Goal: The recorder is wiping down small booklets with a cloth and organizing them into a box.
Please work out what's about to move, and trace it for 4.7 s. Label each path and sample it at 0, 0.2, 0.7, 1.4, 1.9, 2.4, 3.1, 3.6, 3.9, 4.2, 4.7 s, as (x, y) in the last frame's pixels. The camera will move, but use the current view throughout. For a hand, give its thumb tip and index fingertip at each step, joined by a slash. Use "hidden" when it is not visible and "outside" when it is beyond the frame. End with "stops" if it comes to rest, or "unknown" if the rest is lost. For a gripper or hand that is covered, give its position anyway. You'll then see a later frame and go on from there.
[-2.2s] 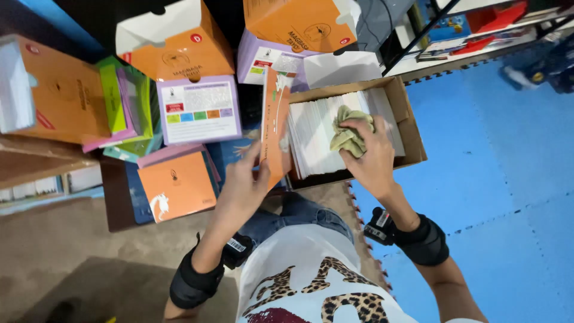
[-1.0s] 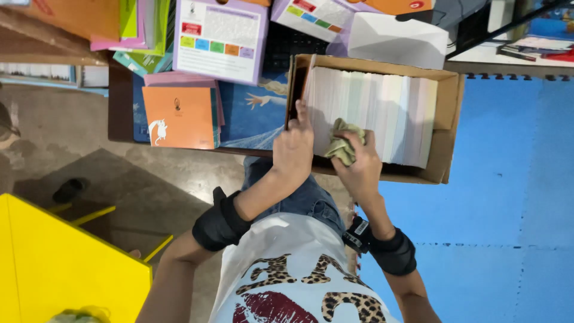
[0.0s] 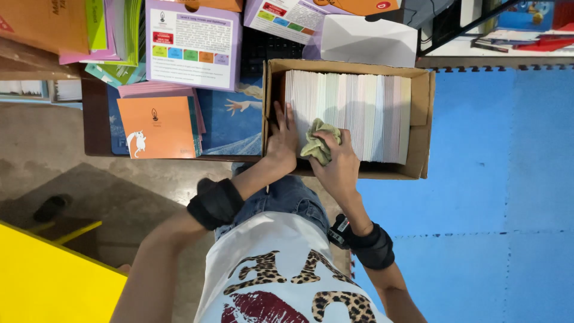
yellow-green cloth: (320, 141) (318, 140) (316, 143) (321, 143) (320, 142) (326, 138) (339, 142) (263, 157) (162, 123) (93, 147) (117, 169)
orange booklet: (157, 127) (157, 127) (157, 127) (157, 127) (157, 127) (157, 127) (163, 128) (129, 135) (119, 152) (62, 113) (40, 140)
left hand: (286, 151)/(284, 104) (290, 154)/(283, 103) (310, 143)/(268, 102) (295, 131)/(274, 88) (302, 131)/(275, 97) (324, 120)/(285, 95) (174, 125)/(133, 111) (116, 137)/(114, 125) (119, 144)/(118, 122) (45, 129)/(43, 101) (40, 138)/(60, 112)
right hand: (309, 158)/(316, 134) (308, 157)/(314, 133) (307, 158)/(311, 137) (312, 157)/(317, 135) (313, 157)/(318, 135) (317, 153)/(321, 131) (333, 149)/(340, 134) (258, 165)/(265, 147) (158, 139)/(154, 113) (79, 167)/(58, 141) (110, 188)/(89, 165)

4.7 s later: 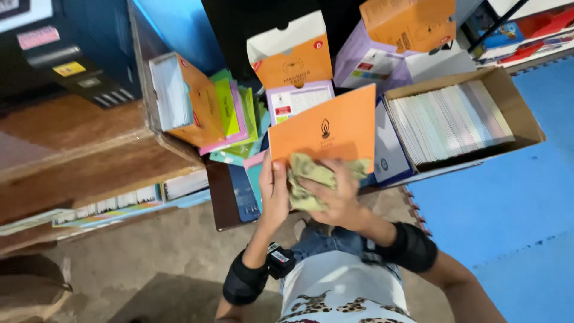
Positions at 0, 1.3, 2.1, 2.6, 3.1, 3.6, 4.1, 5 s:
yellow-green cloth: (318, 180) (413, 102) (474, 106) (475, 90) (478, 100) (473, 104) (469, 114) (468, 117)
orange booklet: (325, 139) (340, 131) (558, 66) (461, 83) (429, 105) (390, 128) hidden hidden
left hand: (279, 162)/(281, 142) (292, 181)/(296, 166) (464, 141)/(465, 120) (410, 144)/(399, 109) (398, 154)/(382, 129) (371, 154)/(363, 133) (398, 165)/(390, 129) (399, 174)/(389, 135)
right hand: (307, 204)/(303, 180) (384, 123)/(413, 96) (460, 130)/(473, 105) (466, 110)/(472, 90) (470, 117)/(474, 99) (464, 119)/(468, 101) (463, 123)/(467, 108) (459, 127)/(465, 112)

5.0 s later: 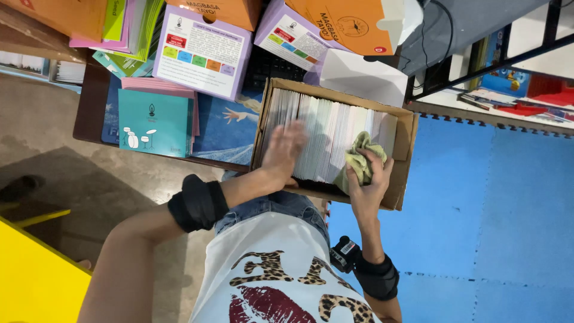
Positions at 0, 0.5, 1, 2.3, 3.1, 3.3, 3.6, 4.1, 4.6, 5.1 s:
yellow-green cloth: (361, 161) (367, 160) (383, 161) (308, 146) (178, 123) (105, 114) (136, 103) (149, 121) (148, 120) (72, 121)
teal booklet, The Band: (153, 123) (153, 123) (153, 123) (173, 119) (137, 129) (134, 108) (107, 126) (105, 127) (109, 114) (117, 100)
left hand: (292, 180)/(302, 135) (289, 180)/(308, 148) (311, 178)/(336, 168) (168, 146)/(136, 127) (108, 146)/(109, 108) (94, 135)/(90, 89) (58, 141)/(71, 97) (55, 144)/(70, 99) (58, 127)/(71, 86) (75, 118)/(63, 69)
right hand: (348, 166)/(360, 152) (354, 166)/(365, 152) (369, 165)/(384, 151) (322, 146)/(346, 125) (180, 115)/(192, 105) (101, 129)/(99, 107) (126, 122)/(122, 100) (130, 138)/(125, 116) (139, 139)/(128, 119) (47, 160)/(50, 118)

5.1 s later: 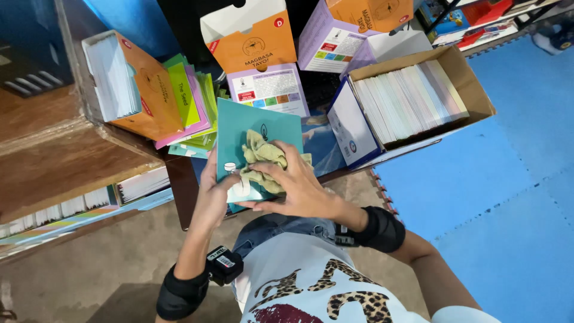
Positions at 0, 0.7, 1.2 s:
yellow-green cloth: (267, 161) (334, 127) (326, 134)
teal booklet, The Band: (258, 148) (276, 139) (331, 140)
left hand: (237, 177)/(227, 138) (241, 174)/(236, 141) (298, 172)/(297, 141)
right hand: (256, 205)/(255, 165) (311, 150)/(322, 116) (304, 156)/(312, 131)

